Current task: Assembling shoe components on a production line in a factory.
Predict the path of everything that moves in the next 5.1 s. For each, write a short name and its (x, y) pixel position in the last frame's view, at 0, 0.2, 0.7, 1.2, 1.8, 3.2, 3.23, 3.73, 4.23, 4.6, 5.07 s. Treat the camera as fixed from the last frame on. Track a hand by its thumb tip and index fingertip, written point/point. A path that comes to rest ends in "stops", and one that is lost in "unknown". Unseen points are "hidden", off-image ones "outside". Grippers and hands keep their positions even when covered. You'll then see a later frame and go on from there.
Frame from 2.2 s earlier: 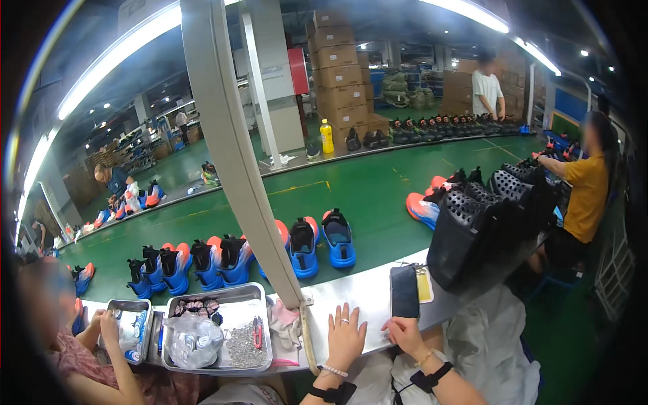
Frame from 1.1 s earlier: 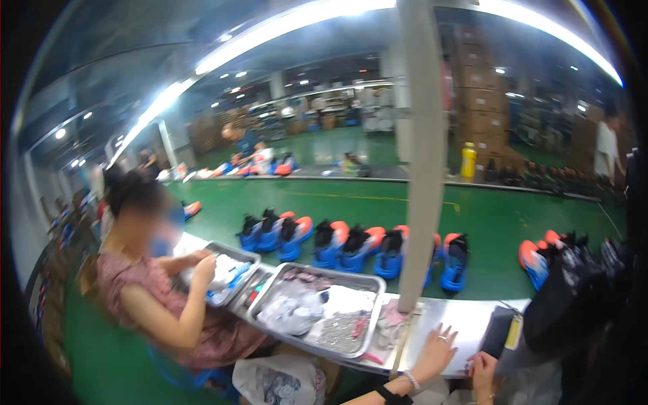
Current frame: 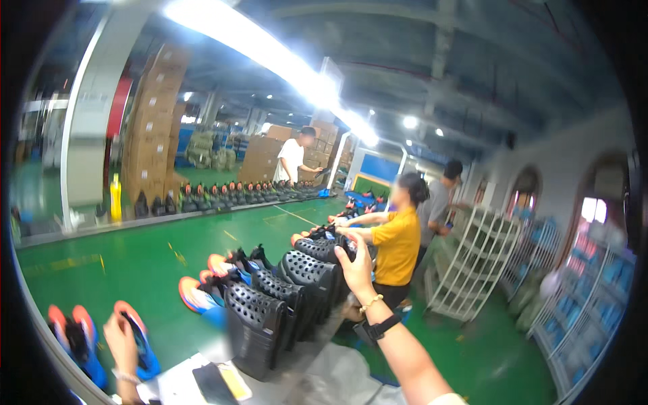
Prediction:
blue and orange sneaker: (140, 339) (135, 339) (135, 344) (125, 340) (107, 339) (97, 357) stops
black perforated shoe insert: (320, 248) (317, 248) (330, 225) (138, 338) (124, 333) hidden hidden hidden hidden hidden hidden
left hand: (125, 323)/(123, 321) (123, 319)/(117, 306) (134, 360)/(135, 354) (165, 367)/(148, 357) (153, 368)/(140, 360) (114, 362)/(100, 357) (114, 360)/(99, 356) (175, 348)/(156, 336) (245, 363)/(225, 352) outside/(154, 397) unknown
right hand: (338, 248)/(350, 233) (328, 249)/(341, 235) (334, 241)/(343, 229) (146, 342)/(152, 330) (125, 346)/(132, 337) outside outside outside (590, 319)/(561, 288) (584, 349)/(561, 325) unknown

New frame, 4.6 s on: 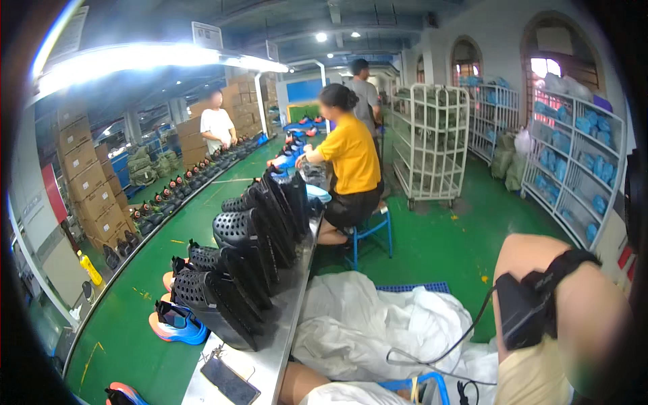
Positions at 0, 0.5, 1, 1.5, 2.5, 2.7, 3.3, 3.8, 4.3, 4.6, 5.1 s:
blue and orange sneaker: (178, 326) (178, 326) (178, 326) (178, 326) (178, 326) (178, 326) (178, 326) (178, 326) (178, 326) (178, 326) (150, 356)

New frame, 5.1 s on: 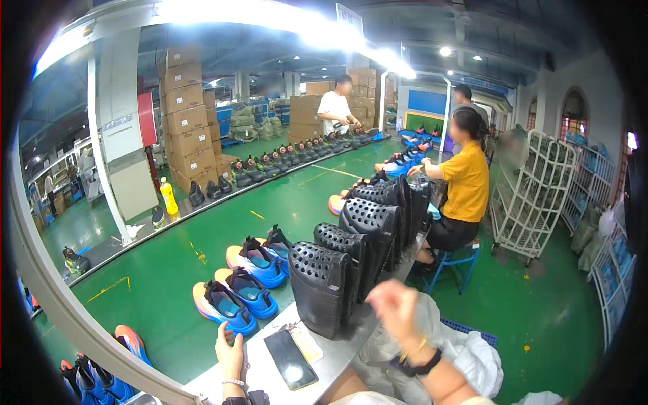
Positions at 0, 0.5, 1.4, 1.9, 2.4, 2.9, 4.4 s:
blue and orange sneaker: (224, 308) (211, 307) (187, 308) (189, 300) (207, 304) (213, 304) (164, 328)
blue and orange sneaker: (247, 292) (247, 292) (247, 292) (247, 292) (247, 292) (247, 292) (219, 308)
black perforated shoe insert: (369, 217) (379, 213) (219, 301) (218, 301) hidden hidden hidden
black perforated shoe insert: hidden hidden hidden (377, 189) (377, 189) (384, 195) (229, 304)
left hand: (240, 338)/(226, 323) (253, 333)/(229, 316) (240, 332)/(215, 323) (236, 331)/(224, 325) (206, 316)/(184, 296) (206, 323)/(191, 312) (242, 331)/(228, 321)
right hand: (373, 292)/(370, 296) (388, 220)/(400, 206) (214, 311)/(221, 298) (208, 310)/(216, 309) (339, 251)/(334, 235) (403, 191)/(406, 185) (231, 310)/(243, 295)

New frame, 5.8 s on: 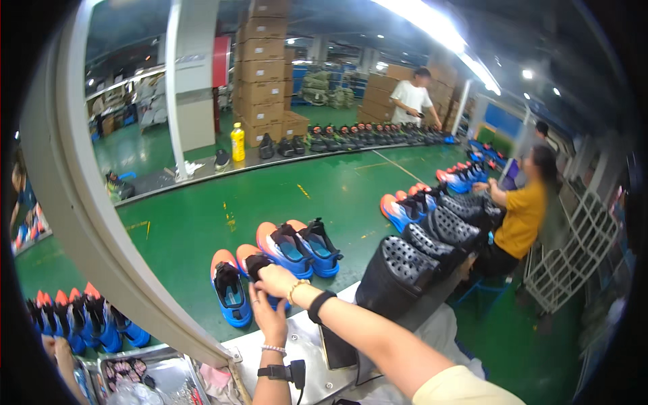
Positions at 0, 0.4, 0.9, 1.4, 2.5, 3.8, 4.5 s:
blue and orange sneaker: (261, 275) (245, 280) (242, 282) (231, 286) (214, 289) stops
blue and orange sneaker: (285, 250) (285, 250) (285, 250) (285, 250) (285, 250) (275, 277) (264, 280)
black perforated shoe insert: hidden hidden hidden hidden hidden (402, 232) (275, 270)
left hand: (282, 299)/(266, 290) (249, 305)/(232, 289) (246, 303)/(227, 288) (230, 307)/(210, 294) (265, 291)/(253, 279) (281, 265)/(277, 247) (290, 302)/(267, 291)
right hand: (260, 286)/(264, 280) outside outside unknown

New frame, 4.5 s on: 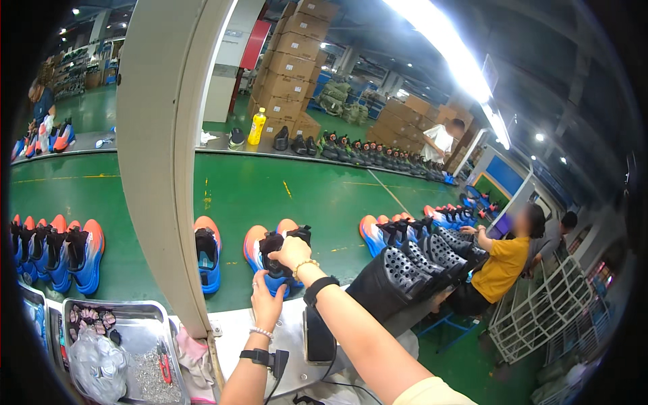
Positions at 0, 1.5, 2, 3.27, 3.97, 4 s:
blue and orange sneaker: (295, 243) (295, 243) (295, 243) (270, 239) (270, 260) (267, 259)
black perforated shoe insert: hidden (478, 234) (455, 240) (408, 291) (274, 250) (268, 249)
left hand: (283, 286)/(265, 271) (246, 261)/(232, 232) (246, 257)/(232, 245) (292, 252)/(287, 237) (284, 289)/(276, 274) (284, 290)/(276, 274)
right hand: (270, 253)/(286, 241) (451, 286)/(452, 278) (462, 252)/(468, 246) (409, 318)/(412, 284) (275, 260)/(277, 255) (272, 258)/(275, 254)

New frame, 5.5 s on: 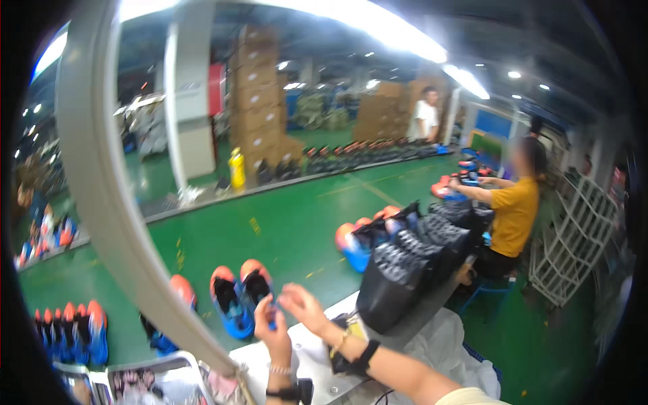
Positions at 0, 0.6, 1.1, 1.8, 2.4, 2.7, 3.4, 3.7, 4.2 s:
left hand: (280, 313)/(265, 297) (382, 383)/(396, 362) outside (289, 303)/(291, 319) (317, 311)/(318, 327) (303, 313)/(306, 323) (312, 307)/(317, 319) (311, 307)/(316, 319) (304, 306)/(313, 313)
right hand: (283, 299)/(284, 288) (383, 378)/(373, 378) (403, 362)/(373, 368) (373, 332)/(367, 346) (370, 336)/(364, 343) (364, 339)/(359, 342) (374, 335)/(370, 343) stops

